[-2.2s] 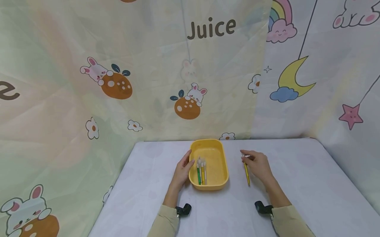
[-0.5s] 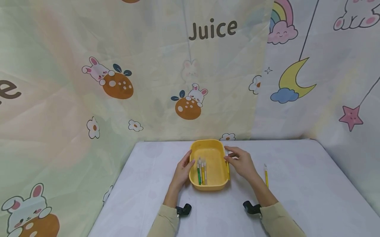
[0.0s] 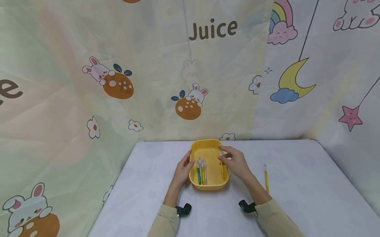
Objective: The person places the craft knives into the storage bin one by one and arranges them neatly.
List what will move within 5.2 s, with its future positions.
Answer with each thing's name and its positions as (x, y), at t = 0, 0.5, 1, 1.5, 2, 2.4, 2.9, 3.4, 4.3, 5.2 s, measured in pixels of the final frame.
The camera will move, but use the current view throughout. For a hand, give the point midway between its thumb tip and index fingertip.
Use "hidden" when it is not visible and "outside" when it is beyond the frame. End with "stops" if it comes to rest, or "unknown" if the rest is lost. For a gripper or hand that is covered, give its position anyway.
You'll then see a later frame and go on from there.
gold craft knife: (222, 168) (215, 169) (211, 170) (209, 172) stops
right hand: (220, 153) (213, 157) (208, 158) (206, 158) (206, 161) (206, 163) (207, 164) (206, 166) (206, 162) (209, 155)

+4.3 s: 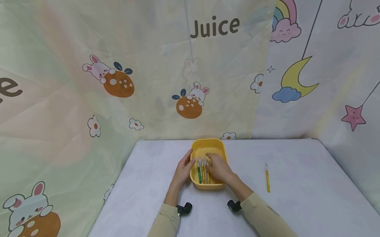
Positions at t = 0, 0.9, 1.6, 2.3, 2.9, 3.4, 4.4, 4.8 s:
right hand: (207, 161) (210, 154) (221, 151) (229, 151) (237, 150) (241, 149) (253, 149) (257, 150)

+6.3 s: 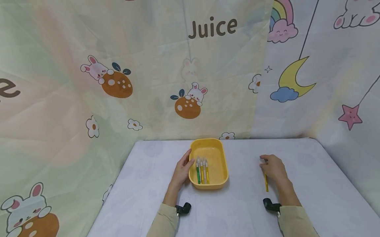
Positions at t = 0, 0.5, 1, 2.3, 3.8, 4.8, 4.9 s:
gold craft knife: (266, 178) (265, 178) (264, 176) (247, 168) (230, 161) (225, 159) (224, 159)
right hand: (264, 162) (263, 165) (263, 165) (247, 154) (230, 150) (226, 147) (225, 148)

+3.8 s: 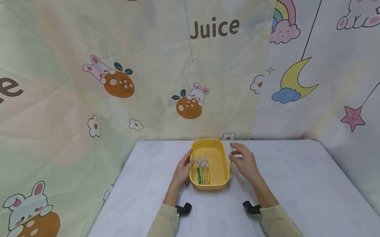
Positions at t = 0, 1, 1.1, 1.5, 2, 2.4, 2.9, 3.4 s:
gold craft knife: (231, 161) (226, 159) (225, 159) (220, 162) (215, 165) (211, 169) (211, 171) (211, 172)
right hand: (231, 150) (227, 148) (226, 148) (221, 151) (214, 155) (210, 157) (209, 160) (209, 163)

